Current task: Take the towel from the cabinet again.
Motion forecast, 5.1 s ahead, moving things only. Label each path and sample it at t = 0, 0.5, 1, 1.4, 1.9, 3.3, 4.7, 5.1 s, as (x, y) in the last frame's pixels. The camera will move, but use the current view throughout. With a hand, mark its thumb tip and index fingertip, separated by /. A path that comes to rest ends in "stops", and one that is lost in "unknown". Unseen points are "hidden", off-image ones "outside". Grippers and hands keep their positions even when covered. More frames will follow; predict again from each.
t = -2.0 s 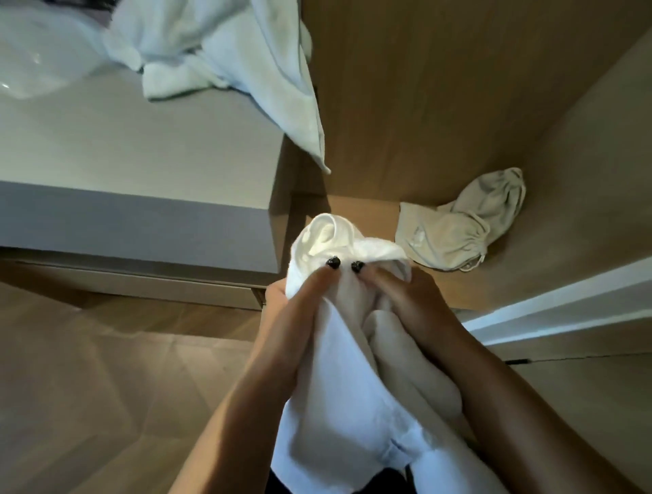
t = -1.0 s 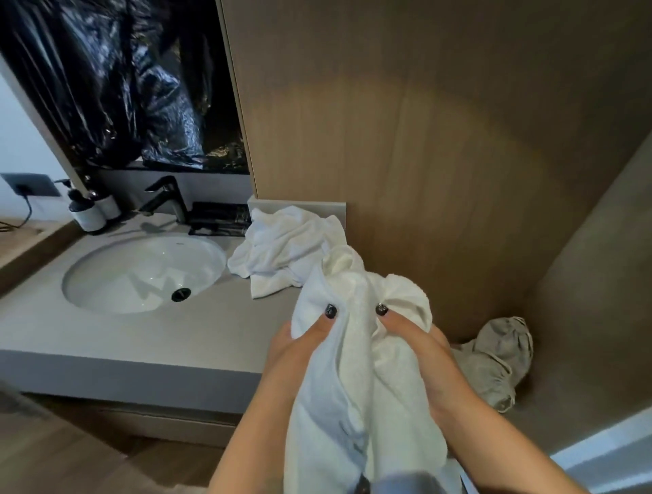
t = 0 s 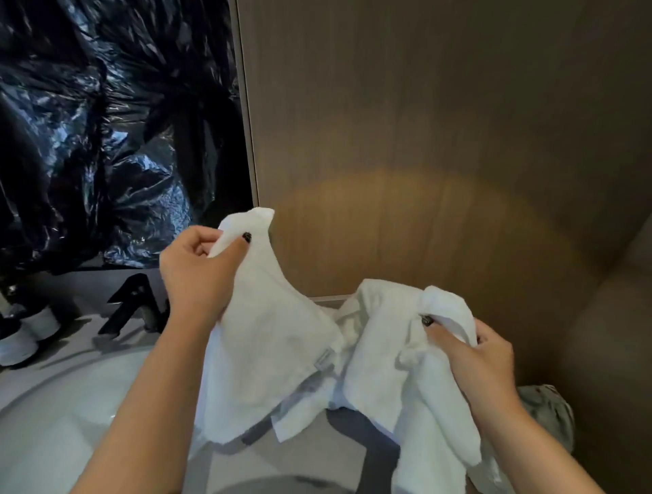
white towel: (263, 336) (283, 320) (275, 358) (278, 345) (300, 394) stops
white towel: (413, 377) (440, 368) (437, 369) (449, 302) (311, 276) (319, 312) (336, 322) (336, 322)
left hand: (243, 238)/(231, 243) (359, 322)/(358, 286) (359, 359)/(351, 314) (354, 344)/(345, 297) (275, 260)/(267, 244) (290, 317)/(285, 288) outside outside
right hand: (426, 326)/(433, 320) (445, 325)/(452, 313) (436, 332)/(450, 308) (427, 266)/(450, 230) (320, 250)/(309, 225) (330, 334)/(337, 299) outside outside

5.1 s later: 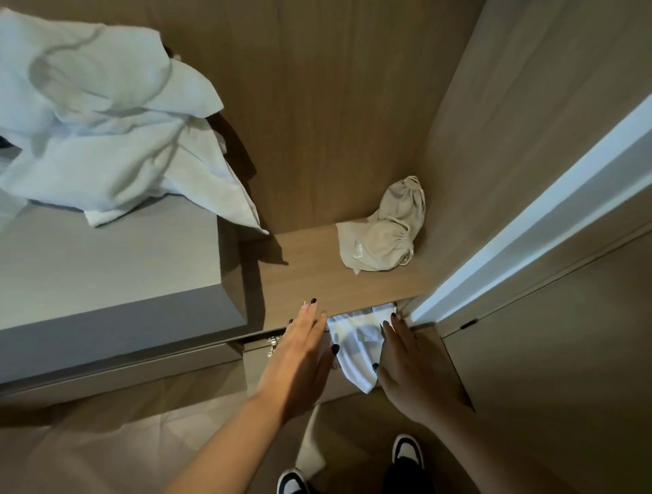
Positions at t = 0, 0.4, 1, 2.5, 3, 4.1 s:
white towel: (357, 351) (357, 351) (357, 351) (369, 336) (358, 353) (335, 357)
white towel: hidden (388, 317) (388, 317) (388, 317) (388, 317) (363, 308)
left hand: (334, 345)/(326, 304) (389, 349)/(366, 315) (369, 354)/(356, 335) (330, 337)/(333, 329) (355, 343)/(352, 328) (330, 340)/(322, 338)
right hand: (376, 356)/(386, 313) (413, 355)/(412, 316) (382, 351)/(383, 330) (386, 325)/(382, 319) (357, 344)/(354, 334) (360, 323)/(358, 320)

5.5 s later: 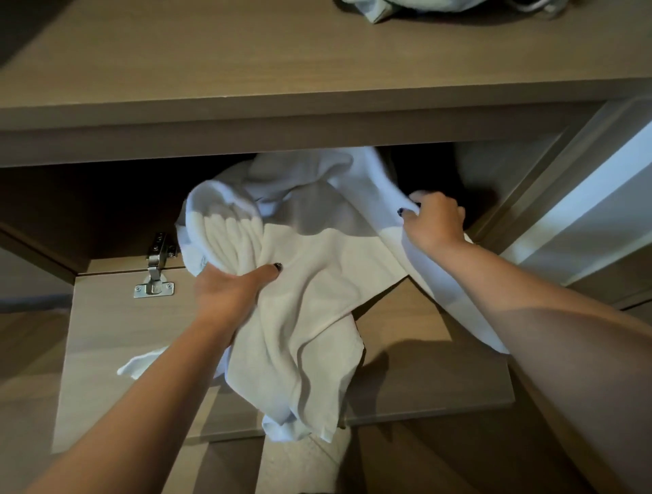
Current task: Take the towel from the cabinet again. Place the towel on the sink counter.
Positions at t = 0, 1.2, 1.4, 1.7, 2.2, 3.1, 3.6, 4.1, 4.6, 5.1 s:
white towel: (280, 321) (283, 306) (290, 301) (275, 280) hidden hidden hidden hidden hidden hidden
white towel: (377, 219) (451, 368) (497, 364) hidden hidden hidden hidden hidden hidden hidden
left hand: (276, 267)/(252, 262) (267, 213)/(245, 203) (277, 221)/(250, 206) (230, 97)/(163, 78) unknown
right hand: (404, 207)/(410, 196) (363, 257)/(367, 239) (384, 250)/(370, 225) (475, 174)/(425, 117) unknown

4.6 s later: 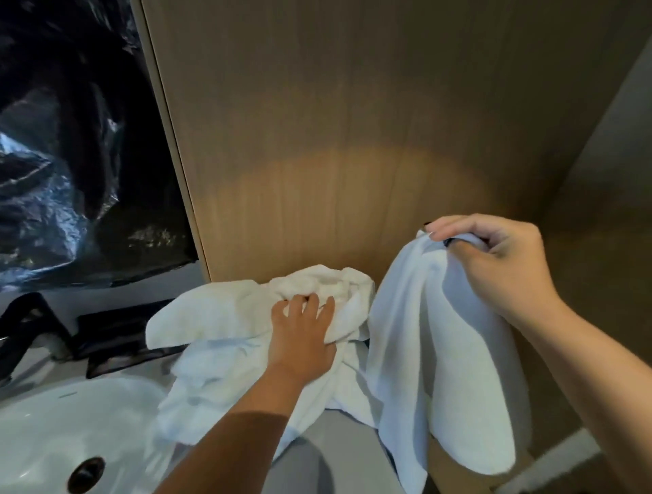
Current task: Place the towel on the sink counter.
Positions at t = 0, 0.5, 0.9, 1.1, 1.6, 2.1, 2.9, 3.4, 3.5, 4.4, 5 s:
white towel: (260, 331) (256, 366) (269, 476) (267, 492) outside (239, 473) (186, 483) stops
white towel: (448, 351) (465, 362) (453, 370) (468, 371) (438, 375) (443, 372) (452, 217) (285, 289) (280, 334) (282, 370) (303, 375)
left hand: (334, 340)/(328, 300) (312, 403)/(319, 358) outside outside/(355, 434) (309, 465)/(222, 419) (329, 451)/(296, 376) (425, 255)/(349, 193) (192, 235)/(171, 173) (182, 290)/(171, 237) (264, 358)/(249, 322) (303, 353)/(278, 316)
right hand: (454, 240)/(432, 238) (451, 237)/(429, 238) (426, 263)/(409, 269) (435, 259)/(421, 265) (409, 267)/(392, 271) (431, 263)/(414, 266) outside (374, 174)/(352, 171) (338, 235)/(323, 237) (286, 333)/(289, 303) (337, 356)/(335, 317)

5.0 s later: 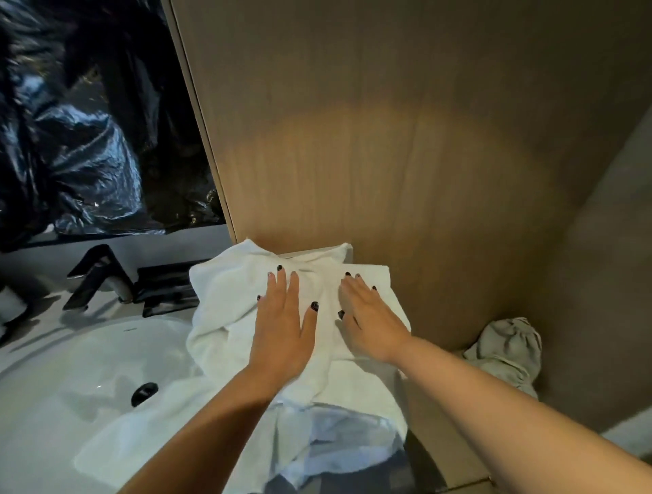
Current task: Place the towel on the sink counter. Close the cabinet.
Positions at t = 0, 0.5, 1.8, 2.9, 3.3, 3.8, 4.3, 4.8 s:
left hand: (310, 302)/(290, 269) (471, 397)/(433, 351) outside outside outside outside outside outside/(441, 491)
right hand: (344, 309)/(345, 275) (528, 387)/(508, 337) outside outside outside outside outside outside/(475, 471)

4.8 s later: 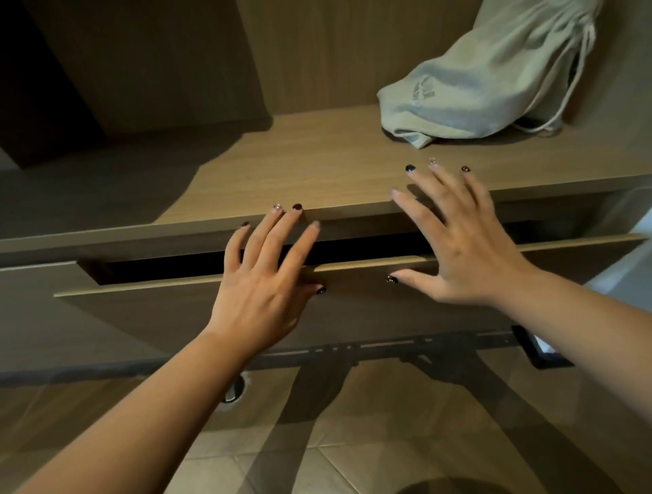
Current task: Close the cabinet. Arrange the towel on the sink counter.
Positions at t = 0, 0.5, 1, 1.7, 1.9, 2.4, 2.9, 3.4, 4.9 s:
wooden flap cabinet door: (351, 306) (348, 288) (354, 291) (354, 291) (354, 291) (354, 291) (354, 291) (354, 291) hidden
left hand: (315, 282)/(308, 225) (313, 248)/(303, 193) (311, 250)/(302, 196) (305, 217)/(283, 114) (272, 40)/outside unknown
right hand: (393, 272)/(397, 192) (385, 237)/(386, 179) (389, 233)/(389, 183) (402, 237)/(387, 159) (395, 118)/(389, 31) unknown

